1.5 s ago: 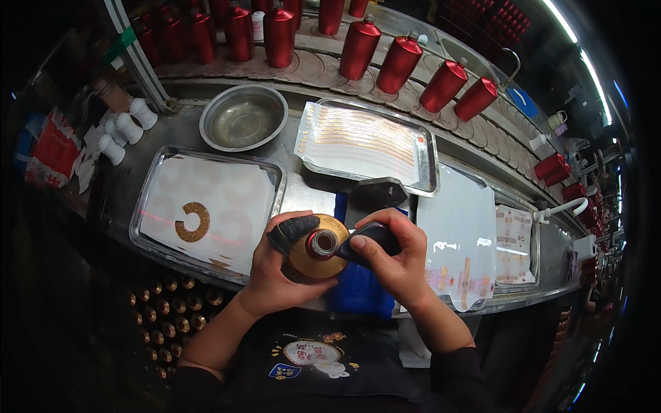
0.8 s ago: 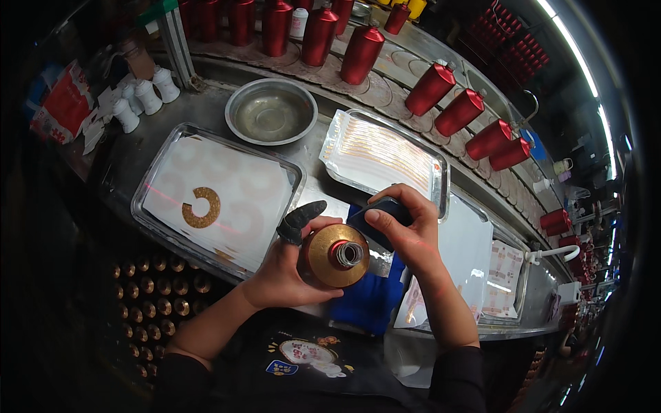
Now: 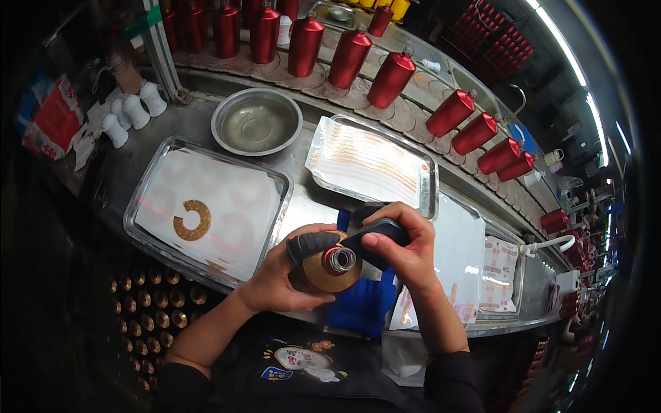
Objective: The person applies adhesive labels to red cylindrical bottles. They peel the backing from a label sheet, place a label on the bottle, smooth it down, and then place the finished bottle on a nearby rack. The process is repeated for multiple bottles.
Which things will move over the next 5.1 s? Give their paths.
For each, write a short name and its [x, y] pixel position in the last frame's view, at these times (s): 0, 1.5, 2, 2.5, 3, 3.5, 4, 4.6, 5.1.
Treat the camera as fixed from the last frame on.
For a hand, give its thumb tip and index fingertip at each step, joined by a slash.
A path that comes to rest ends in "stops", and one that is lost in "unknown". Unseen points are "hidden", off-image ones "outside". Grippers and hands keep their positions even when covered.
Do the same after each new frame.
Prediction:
red bottle with gold shoulder: [327, 268] [333, 253] [331, 259] [331, 257] [372, 248] [383, 291] [378, 293] [377, 289] [376, 287]
dark blue squeegee: [374, 239] [374, 273] [369, 225] [390, 246] hidden hidden hidden hidden [413, 315]
left hand: [332, 301]/[334, 235] [352, 280]/[315, 235] [343, 285]/[313, 233] [339, 292]/[321, 226] [381, 284]/[350, 208] [413, 302]/[371, 255] [404, 281]/[358, 256] [402, 273]/[367, 244] [336, 171]/[304, 158]
right hand: [362, 239]/[368, 224] [361, 287]/[364, 275] [356, 225]/[361, 217] [389, 237]/[394, 224] [328, 313]/[351, 262] [352, 349]/[409, 285] [359, 349]/[406, 288] [360, 338]/[398, 287] [393, 318]/[418, 275]

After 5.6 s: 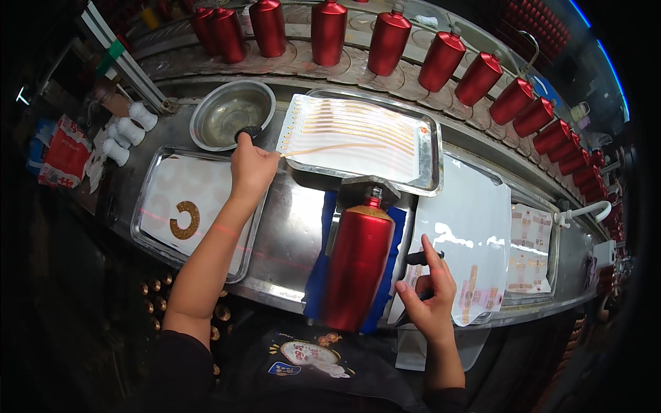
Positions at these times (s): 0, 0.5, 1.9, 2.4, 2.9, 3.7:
red bottle with gold shoulder: [356, 263] [356, 263] [381, 254] [372, 249] [365, 247] [365, 247]
dark blue squeegee: [421, 294] [435, 227] [418, 360] [414, 356] hidden hidden
thin gold strip decal: [336, 149] hidden [378, 325] [372, 318] stops
left hand: [278, 157]/[259, 151] [401, 156]/[395, 130] [359, 319]/[356, 261] [351, 320]/[335, 245] [351, 308]/[333, 241] [351, 310]/[335, 245]
right hand: [398, 286]/[424, 239] [408, 188]/[397, 173] [400, 323]/[406, 326] [398, 319]/[408, 324] [392, 315]/[404, 321] unknown

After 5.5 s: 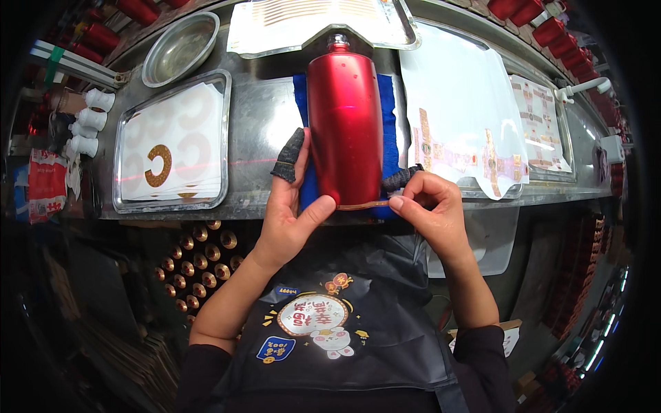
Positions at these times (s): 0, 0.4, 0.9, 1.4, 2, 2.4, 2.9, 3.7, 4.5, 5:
thin gold strip decal: [362, 205] [367, 206] [367, 206] [368, 205] [362, 207] [358, 209] [366, 207] [355, 210] [380, 202] [354, 211]
left hand: [336, 198]/[300, 132] [345, 205]/[304, 133] [329, 229]/[335, 201] [315, 221]/[337, 205] [353, 207]/[370, 187] [324, 221]/[324, 195] [319, 221]/[335, 208] [325, 223]/[321, 174] [340, 215]/[364, 204] [326, 228]/[321, 194]
right hand: [392, 199]/[408, 208] [392, 202]/[408, 208] [391, 202]/[404, 209] [387, 200]/[404, 207] [383, 202]/[395, 207] [389, 212]/[399, 212] [398, 206]/[408, 208] [390, 217]/[397, 217] [390, 202]/[397, 203] [390, 220]/[396, 217]

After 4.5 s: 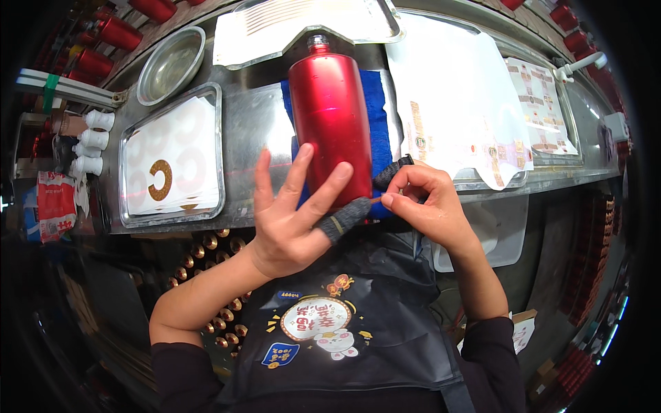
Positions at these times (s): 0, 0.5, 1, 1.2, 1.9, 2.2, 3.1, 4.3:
dark blue squeegee: [418, 243] [420, 243] [422, 244] [422, 244] [425, 255] [425, 251] [416, 242] [415, 242]
thin gold strip decal: [375, 200] [348, 211] [361, 207] [368, 203] [352, 212] [359, 208] hidden hidden
left hand: [336, 216]/[357, 203] [323, 230]/[314, 197] [316, 224]/[326, 206] [324, 219]/[344, 206] [317, 231]/[314, 192] [315, 226]/[319, 209] [340, 209]/[355, 191] [347, 212]/[358, 192]
right hand: [385, 199]/[393, 200] [384, 218]/[391, 214] [394, 204]/[402, 203] [390, 200]/[398, 199] [391, 217]/[399, 215] [395, 210]/[402, 209] [383, 202]/[392, 201] [385, 201]/[391, 200]

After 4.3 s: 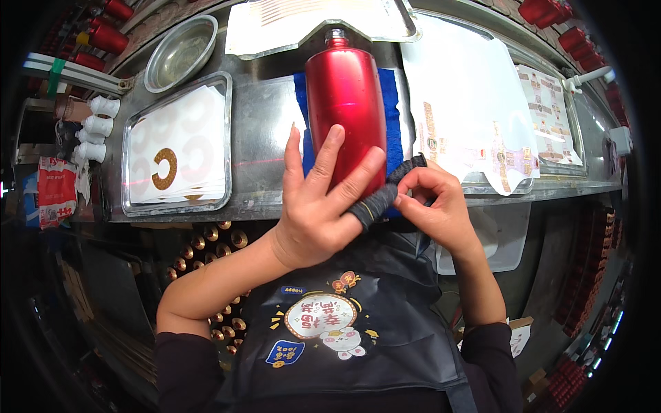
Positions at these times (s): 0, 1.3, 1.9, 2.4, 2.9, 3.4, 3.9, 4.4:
thin gold strip decal: hidden [355, 207] [370, 206] [354, 207] [361, 207] [367, 204] [352, 208] [359, 206]
left hand: [357, 209]/[370, 190] [346, 212]/[338, 165] [325, 219]/[344, 207] [346, 208]/[339, 165] [319, 220]/[331, 200] [350, 205]/[363, 180] [322, 229]/[311, 195] [326, 210]/[304, 155]
right hand: [395, 200]/[402, 199] [387, 210]/[393, 207] [397, 204]/[405, 203] [386, 208]/[389, 204] [391, 205]/[398, 207] [388, 203]/[391, 202] [340, 217]/[382, 179] [342, 210]/[381, 175]

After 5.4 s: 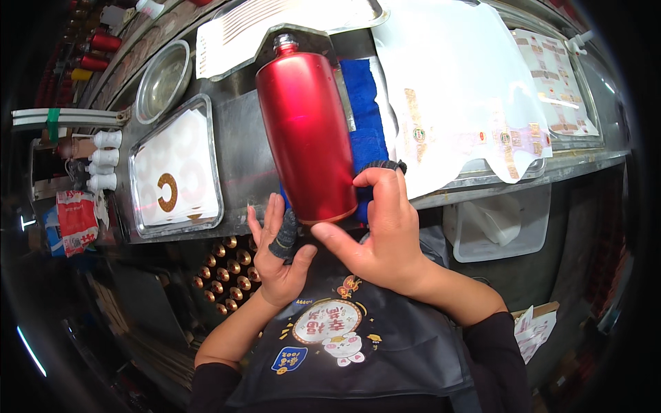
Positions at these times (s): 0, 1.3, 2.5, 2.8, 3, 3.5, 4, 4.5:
red bottle with gold shoulder: [307, 134] [312, 122] [321, 125] [314, 132] [315, 130] [306, 137] [306, 134] [308, 140]
dark blue squeegee: hidden [400, 254] [348, 221] [477, 167] [532, 176] [556, 129] [549, 116] [563, 117]
thin gold strip decal: [330, 219] hidden [350, 200] [334, 205] [335, 206] [331, 211] [332, 214] [334, 218]
left hand: [314, 245]/[298, 210] [353, 226]/[352, 214] [337, 198]/[339, 167] [324, 203]/[322, 164] [324, 204]/[324, 167] [323, 209]/[310, 167] [330, 216]/[313, 172] [328, 216]/[321, 176]
right hand: [330, 221]/[359, 179] [404, 203]/[395, 184] [351, 248]/[332, 237] [470, 170]/[472, 150] [532, 138]/[548, 133] [561, 108]/[567, 109] [553, 113]/[553, 117] [553, 77]/[553, 89]

